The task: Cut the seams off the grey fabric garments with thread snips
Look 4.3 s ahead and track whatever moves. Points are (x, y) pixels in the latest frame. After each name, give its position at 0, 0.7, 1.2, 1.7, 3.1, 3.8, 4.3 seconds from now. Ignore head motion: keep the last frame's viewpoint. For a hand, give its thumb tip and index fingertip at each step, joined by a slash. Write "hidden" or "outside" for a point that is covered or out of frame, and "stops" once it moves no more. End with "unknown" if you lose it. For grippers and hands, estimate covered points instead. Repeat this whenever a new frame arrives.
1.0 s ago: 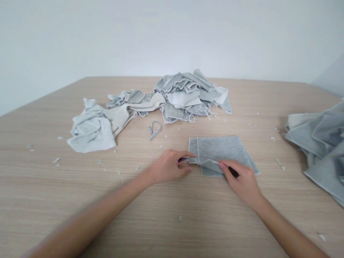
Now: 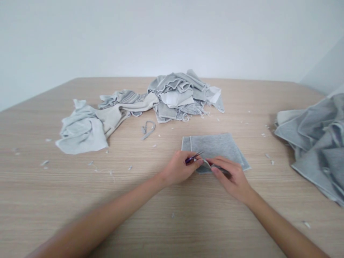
purple thread snips: (192, 158) (192, 165) (198, 162) (205, 165) stops
left hand: (204, 161)/(200, 169) (205, 165)/(201, 174) (204, 164)/(210, 155) (206, 168)/(209, 157) (204, 168)/(208, 161) stops
right hand: (214, 170)/(206, 162) (209, 167)/(207, 173) (212, 164)/(211, 171) (211, 166)/(211, 172) (211, 168)/(213, 175) stops

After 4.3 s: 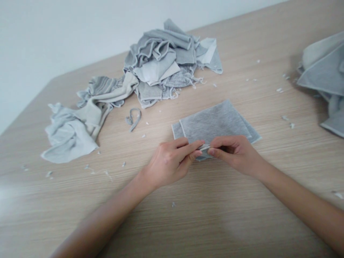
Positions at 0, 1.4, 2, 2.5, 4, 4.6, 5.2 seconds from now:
purple thread snips: (201, 148) (169, 145) (160, 143) stops
small folded grey fabric piece: (215, 128) (211, 130) (209, 132) (209, 132) (202, 136) stops
left hand: (199, 152)/(203, 144) (185, 152)/(185, 141) (174, 151)/(177, 141) (166, 152)/(172, 137) (173, 140)/(165, 151) (173, 139)/(165, 151) (174, 140)/(168, 151)
right hand: (206, 151)/(210, 159) (204, 152)/(207, 158) (207, 150)/(211, 156) (212, 147)/(214, 149) (219, 141)/(222, 138) (219, 141)/(221, 138) (218, 141)/(219, 138)

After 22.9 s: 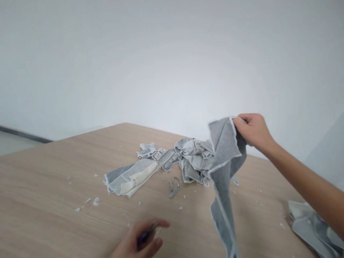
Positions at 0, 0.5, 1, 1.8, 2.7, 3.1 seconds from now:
purple thread snips: (146, 235) (205, 195) (213, 211) (234, 225) (232, 234) (230, 229)
long grey fabric piece with white seams: (225, 168) (268, 228) outside outside outside outside
left hand: (164, 229)/(168, 213) (233, 232)/(215, 170) (246, 230)/(214, 231) (256, 241)/(232, 242) outside/(237, 257) (240, 233)/(239, 222)
right hand: (235, 120)/(242, 130) (256, 171)/(262, 189) (299, 221)/(287, 221) outside/(261, 251) (249, 240)/(242, 242) (249, 244)/(244, 250)

